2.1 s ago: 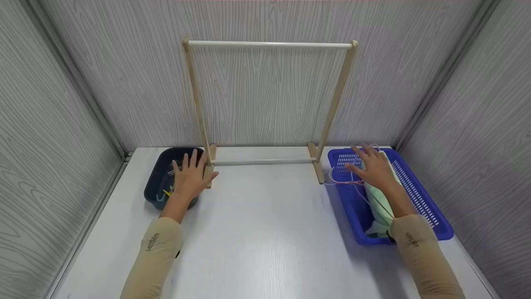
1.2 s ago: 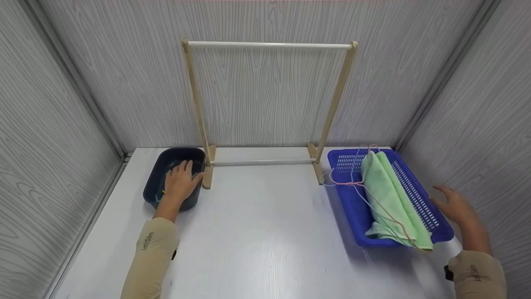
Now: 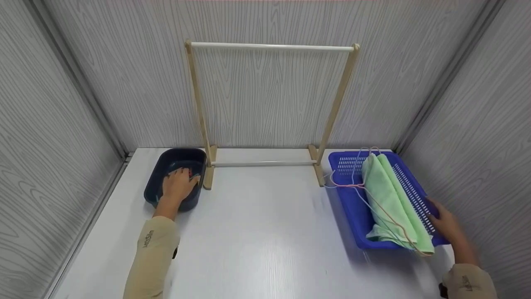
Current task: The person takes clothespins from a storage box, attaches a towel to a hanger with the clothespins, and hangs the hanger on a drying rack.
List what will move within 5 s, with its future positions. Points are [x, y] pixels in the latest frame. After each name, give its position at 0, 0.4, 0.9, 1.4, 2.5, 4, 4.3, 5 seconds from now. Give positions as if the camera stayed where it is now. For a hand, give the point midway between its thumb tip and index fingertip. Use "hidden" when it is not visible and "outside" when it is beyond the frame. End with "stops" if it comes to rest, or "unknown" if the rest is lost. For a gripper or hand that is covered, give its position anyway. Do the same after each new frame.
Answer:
left hand: [189, 170] [182, 176] [176, 182] [177, 186] [177, 191] unknown

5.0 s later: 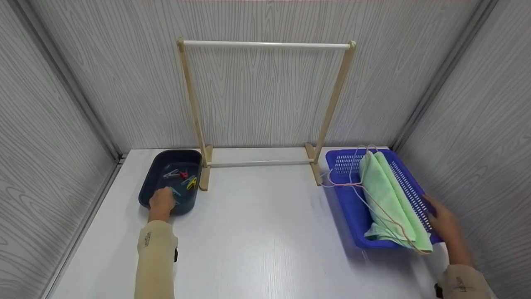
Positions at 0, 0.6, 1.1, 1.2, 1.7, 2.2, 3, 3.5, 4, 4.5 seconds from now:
pink wire hanger: [363, 188] [363, 188] [363, 188] [363, 188] [363, 188] [363, 188] [363, 188] [363, 188] [363, 186] [369, 174]
teal clothespin: [175, 192] [177, 195] [180, 187] [182, 187] [184, 185] [190, 182] [197, 180] stops
left hand: [168, 195] [169, 191] [176, 183] [175, 180] [175, 176] [185, 171] [192, 168] stops
right hand: [423, 200] [423, 199] [422, 200] [422, 200] [423, 199] [424, 198] [405, 191] [389, 208] [392, 222] [400, 215]

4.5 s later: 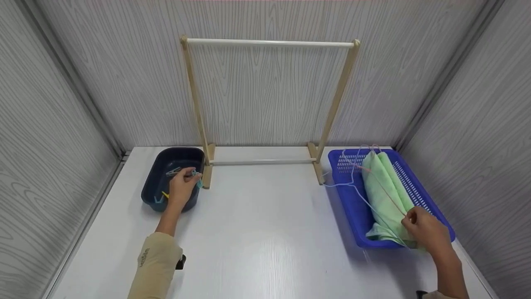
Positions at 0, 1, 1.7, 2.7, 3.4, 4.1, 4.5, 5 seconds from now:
pink wire hanger: [372, 174] [411, 168] [429, 166] [444, 154] [458, 134] [439, 125] [439, 119] [420, 113]
light green towel: [400, 194] [401, 196] [405, 198] [412, 193] [416, 184] [404, 179] [400, 174] [380, 168]
right hand: [402, 215] [424, 221] [440, 223] [457, 212] [472, 201] [464, 194] [466, 191] [453, 182]

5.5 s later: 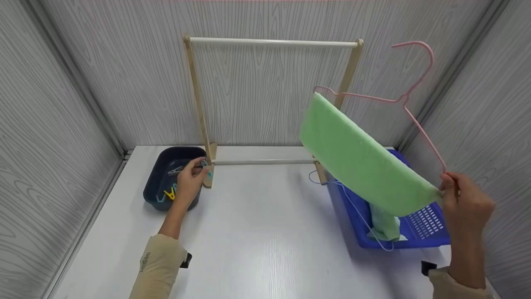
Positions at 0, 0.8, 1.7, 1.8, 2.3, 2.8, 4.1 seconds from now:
pink wire hanger: [402, 103] [361, 97] [331, 106] [325, 110] [309, 121] [300, 129] [296, 130]
light green towel: [365, 159] [328, 163] [306, 173] [302, 176] [294, 185] [289, 193] [286, 193]
teal clothespin: [207, 170] [217, 163] [223, 153] [223, 153] [223, 152] [219, 152] [218, 153]
left hand: [204, 159] [212, 153] [217, 145] stops
right hand: [442, 170] [406, 157] [382, 160] [377, 162] [365, 167] [358, 170] [353, 166]

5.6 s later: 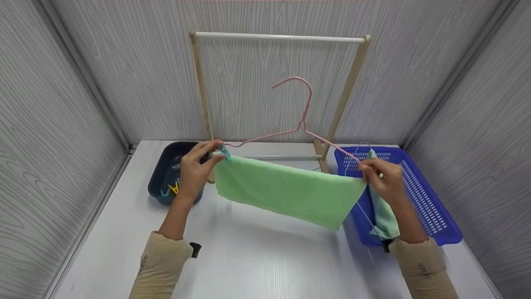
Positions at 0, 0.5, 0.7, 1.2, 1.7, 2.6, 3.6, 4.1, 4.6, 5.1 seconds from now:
left hand: [220, 145] [218, 148] [219, 149] [222, 149] [222, 147] [209, 143] [189, 150] [187, 155] [184, 164] [181, 173]

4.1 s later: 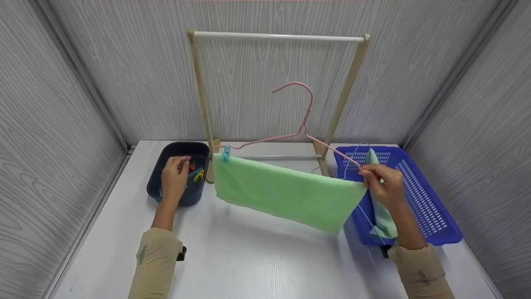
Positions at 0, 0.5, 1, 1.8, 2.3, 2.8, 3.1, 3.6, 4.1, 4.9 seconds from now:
left hand: [186, 156] [183, 165] [180, 173] [177, 183] [178, 193] [177, 187] [176, 193] [177, 194] [177, 190] [175, 187]

